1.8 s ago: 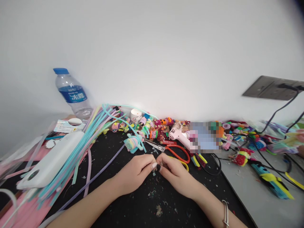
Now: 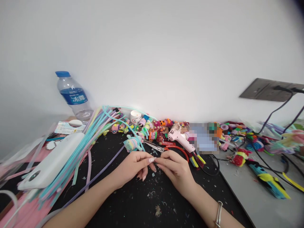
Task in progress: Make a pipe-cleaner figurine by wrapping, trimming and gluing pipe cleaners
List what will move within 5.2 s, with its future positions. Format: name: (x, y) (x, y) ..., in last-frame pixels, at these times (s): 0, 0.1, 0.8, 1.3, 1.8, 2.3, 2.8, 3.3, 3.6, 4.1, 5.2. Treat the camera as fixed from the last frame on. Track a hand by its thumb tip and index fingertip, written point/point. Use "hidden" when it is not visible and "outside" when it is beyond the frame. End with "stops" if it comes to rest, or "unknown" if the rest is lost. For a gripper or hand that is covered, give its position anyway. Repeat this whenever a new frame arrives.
small teal pipe-cleaner piece: (155, 159) (155, 161) (156, 164) (155, 161) (152, 156) (142, 142) stops
red and yellow scissors: (166, 151) (166, 151) (166, 151) (166, 151) (166, 152) (167, 156) (166, 159) (163, 161) stops
left hand: (155, 158)/(155, 168) (156, 160)/(157, 167) (157, 164)/(156, 172) (154, 160)/(154, 167) (153, 157)/(152, 164) (142, 144)/(144, 146) (144, 145)/(145, 145) (143, 145)/(145, 149) stops
right hand: (160, 164)/(153, 161) (160, 164)/(154, 161) (158, 165)/(154, 164) (160, 163)/(155, 161) (166, 156)/(163, 154) (174, 163)/(175, 159) (163, 165)/(169, 163) (158, 169)/(170, 169) (158, 169)/(170, 170) (159, 168)/(171, 170) (159, 169)/(168, 169)

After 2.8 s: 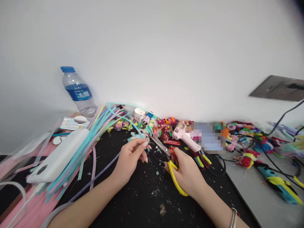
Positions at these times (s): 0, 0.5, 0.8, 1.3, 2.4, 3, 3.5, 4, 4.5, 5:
small teal pipe-cleaner piece: (147, 141) (147, 143) (147, 143) (147, 143) (148, 141) (145, 142) (145, 142) (147, 140) (153, 147) (160, 163)
red and yellow scissors: (171, 158) (168, 160) (168, 160) (168, 160) (168, 161) (166, 162) (166, 162) (169, 160) (169, 155) (169, 155)
left hand: (148, 143)/(149, 144) (148, 143)/(149, 147) (148, 143)/(149, 147) (148, 143)/(149, 148) (148, 143)/(150, 149) (147, 143)/(149, 148) (148, 143)/(149, 149) (147, 143)/(149, 149) (151, 149)/(154, 154) (158, 166)/(158, 175)
right hand: (167, 163)/(174, 163) (162, 167)/(174, 168) (163, 167)/(175, 169) (163, 167)/(175, 169) (163, 168)/(173, 168) (161, 169)/(171, 169) (161, 169)/(170, 169) (163, 164)/(173, 169) (175, 159)/(172, 151) (164, 163)/(163, 170)

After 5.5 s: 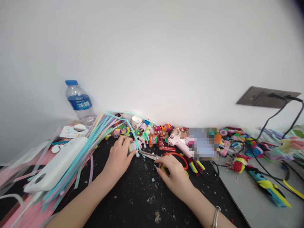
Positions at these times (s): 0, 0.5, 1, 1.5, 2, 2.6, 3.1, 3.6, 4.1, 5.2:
pastel pipe-cleaner figurine: (133, 147) (131, 147) (130, 130) (145, 146) (141, 145) (141, 145) (142, 150) stops
pink hot glue gun: (178, 142) (178, 142) (178, 142) (179, 142) (186, 138) (191, 142) (177, 155) (174, 156) stops
left hand: (134, 148)/(133, 142) (133, 148)/(129, 143) (126, 132)/(122, 126) (140, 145)/(145, 144) (131, 137)/(146, 144) (146, 150)/(144, 148) (151, 157)/(147, 156) (150, 157)/(145, 157) stops
right hand: (159, 167)/(156, 164) (164, 163)/(160, 161) (168, 160)/(164, 158) (184, 152)/(185, 141) (189, 147)/(190, 136) (191, 150)/(185, 148) (173, 159)/(174, 168) (169, 164)/(169, 161) stops

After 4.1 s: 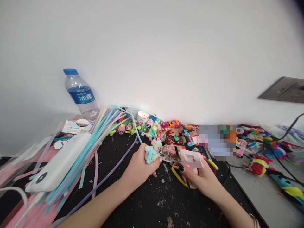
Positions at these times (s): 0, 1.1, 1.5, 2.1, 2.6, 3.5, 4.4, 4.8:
pink hot glue gun: (186, 157) (186, 158) (186, 158) (192, 158) stops
right hand: (180, 166)/(179, 163) (181, 167)/(178, 162) (180, 167)/(180, 165) (185, 165)/(183, 157) (185, 167)/(184, 158) (183, 167)/(182, 166) (183, 167)/(182, 169) (183, 167)/(183, 170)

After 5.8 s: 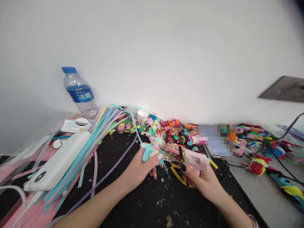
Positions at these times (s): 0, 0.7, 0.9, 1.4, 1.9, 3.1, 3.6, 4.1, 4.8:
pink hot glue gun: (190, 158) (190, 158) (193, 158) (188, 160) (188, 160) (187, 160) (188, 160) (186, 160) (191, 141)
left hand: (161, 154)/(156, 155) (160, 154)/(156, 155) (160, 154)/(155, 155) (161, 157)/(153, 157) (161, 157)/(152, 156) (160, 158)/(151, 157) (160, 157)/(151, 156) (158, 156)/(150, 154) (156, 146)/(153, 151)
right hand: (183, 166)/(185, 172) (183, 167)/(184, 170) (185, 166)/(182, 162) (183, 168)/(185, 174) (183, 168)/(185, 173) (182, 168)/(184, 172) (182, 168)/(185, 174) (181, 169)/(181, 171) (192, 150)/(194, 137)

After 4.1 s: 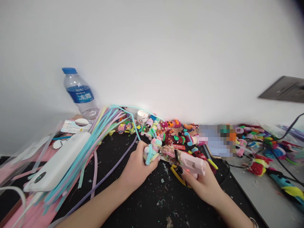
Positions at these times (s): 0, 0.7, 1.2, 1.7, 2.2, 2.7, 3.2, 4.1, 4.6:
small teal pipe-cleaner piece: hidden hidden hidden hidden hidden hidden (162, 179) (166, 147) (160, 148)
pastel pipe-cleaner figurine: (152, 151) (152, 144) (144, 138) (144, 138) (142, 137) (145, 138) (148, 139) (153, 147) (153, 150)
pink hot glue gun: (186, 161) (191, 141) (188, 144) stops
left hand: (158, 157)/(150, 154) (156, 147)/(153, 152) (150, 143)/(148, 141) (150, 143)/(148, 141) (148, 141)/(145, 138) (151, 143)/(150, 139) (152, 145)/(151, 140) (160, 155)/(155, 144) (162, 157)/(155, 149)
right hand: (181, 170)/(181, 172) (192, 150)/(194, 137) (183, 159)/(178, 156) (174, 168)/(175, 170) (182, 159)/(184, 158) (176, 167)/(170, 164) (169, 179)/(164, 179) (172, 148)/(169, 149) (165, 146)/(162, 149)

